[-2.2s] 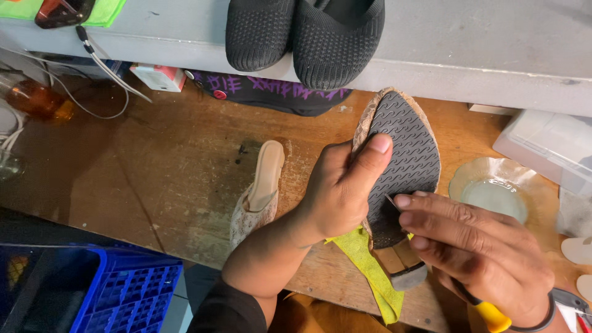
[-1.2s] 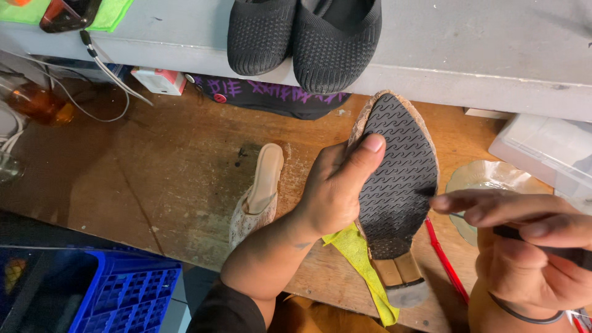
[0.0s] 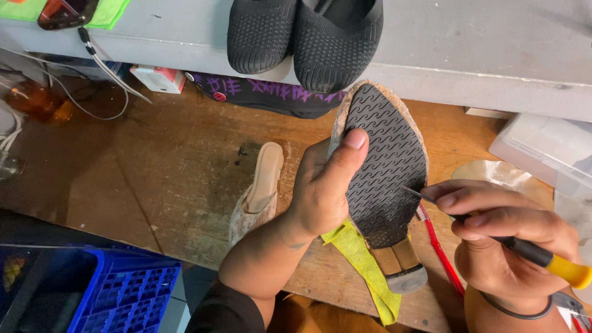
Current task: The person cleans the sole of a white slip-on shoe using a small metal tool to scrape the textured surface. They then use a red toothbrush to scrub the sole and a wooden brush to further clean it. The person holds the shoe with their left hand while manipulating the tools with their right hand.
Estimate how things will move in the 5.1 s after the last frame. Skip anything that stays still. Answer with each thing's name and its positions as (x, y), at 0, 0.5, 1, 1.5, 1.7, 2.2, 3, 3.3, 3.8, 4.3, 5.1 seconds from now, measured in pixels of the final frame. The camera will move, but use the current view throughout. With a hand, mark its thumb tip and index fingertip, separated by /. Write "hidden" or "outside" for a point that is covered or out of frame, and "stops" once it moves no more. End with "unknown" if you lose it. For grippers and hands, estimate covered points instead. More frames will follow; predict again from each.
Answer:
white slip-on shoe with black textured sole: (384, 180) (383, 172) (394, 184) (387, 172) (386, 170) (389, 185) (388, 176) (388, 182) (321, 210) (289, 225) (357, 242)
small screwdriver with black and yellow handle: (513, 243) (491, 242) (497, 191) (463, 248) (458, 245) (514, 205) (507, 255) (523, 262) hidden hidden (287, 232)
red toothbrush: (440, 251) (440, 251) (440, 251) (440, 251) (440, 251) (440, 251) (440, 251) (440, 251) (440, 251) (440, 251) (384, 243)
yellow-green cloth: (364, 264) (364, 264) (364, 264) (364, 264) (364, 264) (364, 264) (364, 264) (364, 264) (374, 267) (309, 201) (309, 201)
left hand: (359, 137)/(341, 170) (363, 137)/(350, 174) (363, 128)/(390, 117) (359, 138)/(346, 174) (359, 136)/(352, 172) (356, 123)/(376, 117) (364, 157)/(346, 192) (363, 164)/(345, 204) (297, 188)/(318, 175) (276, 209)/(280, 163) (348, 215)/(370, 208)
right hand: (473, 234)/(477, 230) (447, 232)/(452, 220) (542, 197)/(525, 179) (440, 249)/(459, 247) (430, 246)/(434, 241) (558, 224)/(514, 207) (465, 248)/(464, 237) (475, 247)/(476, 234) (359, 240)/(372, 233) (400, 227)/(402, 220) (388, 252)/(395, 260)

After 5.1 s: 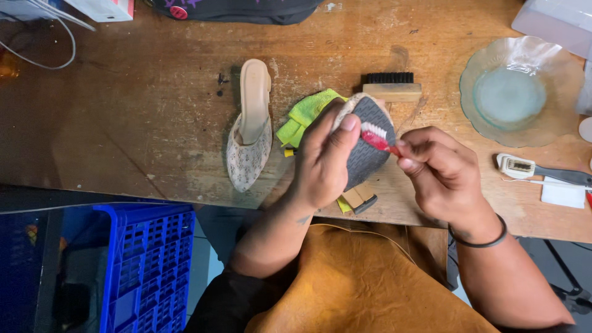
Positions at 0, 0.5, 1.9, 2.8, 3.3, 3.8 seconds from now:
white slip-on shoe with black textured sole: (364, 151) (353, 150) (345, 141) (340, 144) (344, 149) (334, 149)
red toothbrush: (393, 150) (383, 148) (372, 162) (368, 158) (376, 153) (385, 159)
left hand: (352, 121)/(376, 110) (331, 120)/(334, 144) (318, 112)/(320, 138) (317, 135)/(314, 114) (313, 123)/(331, 105) (305, 122)/(323, 117)
right hand: (399, 158)/(407, 165) (392, 157)/(389, 158) (389, 171)/(388, 178) (382, 167)/(384, 178) (395, 160)/(395, 177) (403, 165)/(404, 182)

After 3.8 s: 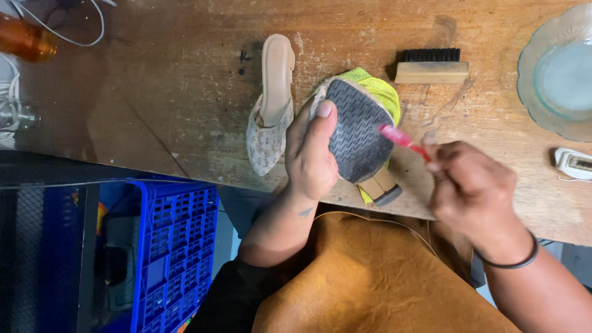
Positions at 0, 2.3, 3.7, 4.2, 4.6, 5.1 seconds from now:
white slip-on shoe with black textured sole: (358, 137) (407, 169) (413, 178) (416, 183) (398, 176) (412, 188)
red toothbrush: (416, 149) (473, 141) (460, 140) (455, 152) (511, 116) (472, 136)
left hand: (327, 106)/(348, 101) (398, 123)/(376, 150) (399, 131)/(375, 154) (404, 136)/(389, 164) (388, 134)/(375, 162) (412, 146)/(420, 169)
right hand: (437, 157)/(437, 176) (489, 87)/(522, 128) (483, 78)/(517, 115) (472, 91)/(509, 128) outside/(584, 84) (484, 70)/(516, 109)

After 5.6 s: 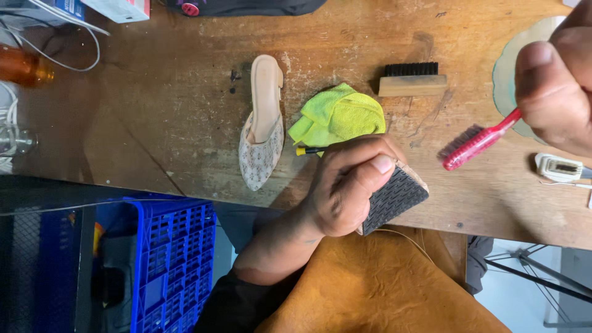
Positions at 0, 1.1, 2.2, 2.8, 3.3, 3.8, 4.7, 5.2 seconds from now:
white slip-on shoe with black textured sole: (393, 196) (373, 176) (388, 183) (388, 183) (394, 185) (390, 183) (391, 185) (384, 179)
red toothbrush: (500, 130) hidden (424, 169) (436, 168) (429, 183) (483, 151) (431, 174) (434, 163)
left hand: (388, 157)/(395, 177) (350, 133)/(352, 158) (380, 139)/(365, 171) (380, 139)/(359, 174) (383, 141)/(363, 177) (378, 141)/(357, 177) (382, 142)/(364, 175) (373, 139)/(353, 173)

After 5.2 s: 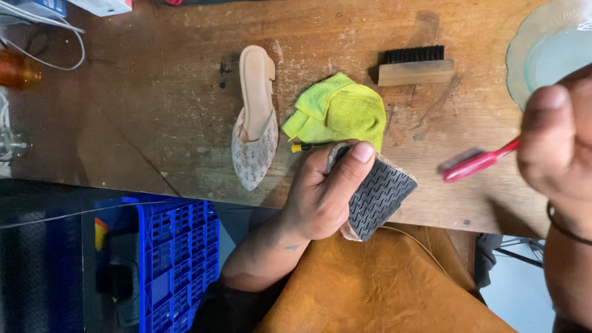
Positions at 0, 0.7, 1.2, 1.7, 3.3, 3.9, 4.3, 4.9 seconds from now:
white slip-on shoe with black textured sole: (379, 194) (363, 187) (332, 181) (321, 188) (373, 196) (357, 167) (332, 150) (358, 150)
red toothbrush: (435, 180) (440, 162) (453, 127) (447, 158) stops
wooden brush with black bristles: (415, 67) (415, 67) (415, 67) (406, 69) (570, 26) (523, 75) (394, 179) (365, 227)
left hand: (366, 150)/(345, 187) (349, 141)/(334, 179) (306, 132)/(328, 118) (290, 147)/(291, 182) (348, 146)/(335, 181) (327, 113)/(337, 156) (336, 154)/(340, 164) (345, 148)/(351, 172)

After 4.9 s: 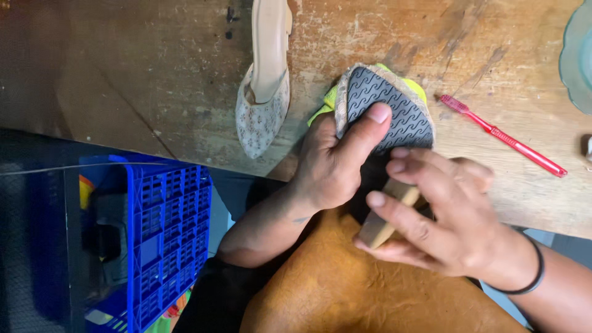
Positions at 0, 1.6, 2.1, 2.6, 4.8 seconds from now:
white slip-on shoe with black textured sole: (390, 116) (436, 125) (436, 112) (426, 109) (393, 85)
wooden brush with black bristles: (384, 203) (565, 95) (439, 202) (434, 203) (468, 53)
left hand: (378, 111)/(376, 141) (425, 114)/(400, 150) (430, 108)/(405, 146) (423, 99)/(393, 137) (398, 46)/(383, 81)
right hand: (373, 224)/(410, 159) (502, 153)/(551, 111) (437, 237)/(452, 189) (430, 215)/(435, 169) (440, 80)/(505, 39)

